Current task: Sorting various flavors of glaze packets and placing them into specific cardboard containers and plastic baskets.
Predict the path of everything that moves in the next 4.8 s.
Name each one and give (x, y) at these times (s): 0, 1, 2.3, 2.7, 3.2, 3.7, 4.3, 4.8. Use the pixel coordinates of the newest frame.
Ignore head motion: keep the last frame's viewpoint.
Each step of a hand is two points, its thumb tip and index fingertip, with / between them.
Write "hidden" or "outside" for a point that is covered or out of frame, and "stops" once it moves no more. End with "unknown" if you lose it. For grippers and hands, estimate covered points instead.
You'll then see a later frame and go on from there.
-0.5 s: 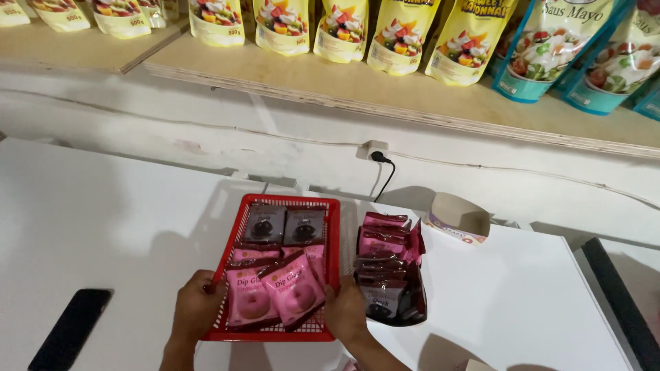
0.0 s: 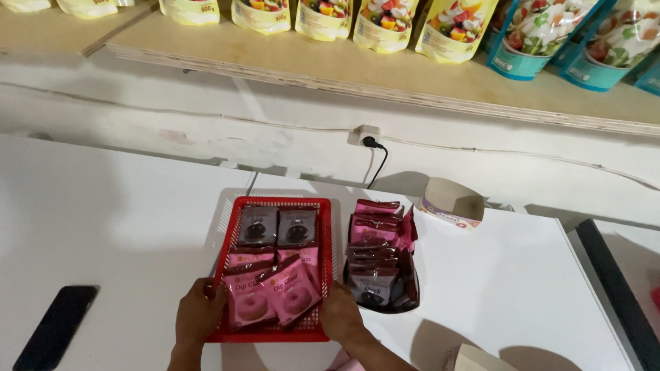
pink basket of tiramisu, taro and green glaze packets: hidden outside outside outside outside outside (587, 310) (562, 307)
cream tiramisu glaze packet: hidden outside outside outside outside outside (566, 296) (541, 292)
left hand: (223, 287)/(213, 284) (592, 345)/(574, 335) outside/(641, 287) outside outside outside/(616, 301) (535, 274)/(506, 276) (515, 270)/(492, 277)
right hand: (325, 307)/(324, 289) (588, 309)/(584, 300) outside outside outside outside (630, 282)/(625, 298) (617, 282)/(616, 297)

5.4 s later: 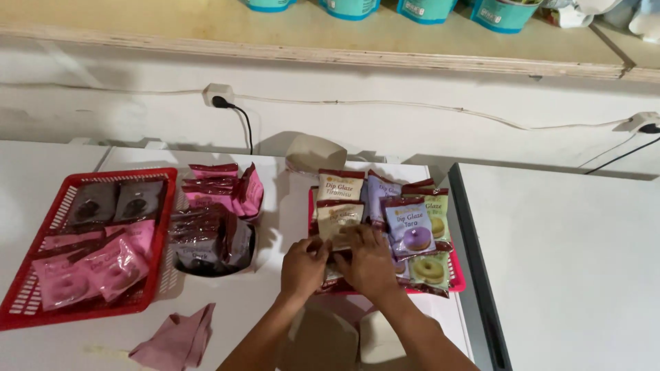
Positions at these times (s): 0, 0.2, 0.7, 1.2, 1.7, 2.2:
cream tiramisu glaze packet: (339, 225) (340, 226) (334, 244) (299, 294) (264, 310) (228, 329)
pink cloth: (177, 340) (177, 340) (177, 340) (177, 340) (147, 340) (136, 339)
brown cardboard container: (320, 338) (320, 338) (320, 338) (303, 337) (271, 320) (253, 326)
left hand: (329, 244)/(320, 245) (325, 249)/(315, 244) (324, 258)/(324, 253) (257, 313)/(260, 288) (179, 329)/(184, 315) (183, 293)/(172, 268)
right hand: (339, 260)/(348, 229) (331, 258)/(340, 236) (345, 240)/(347, 241) (313, 284)/(316, 275) (281, 302)/(281, 288) (248, 314)/(243, 307)

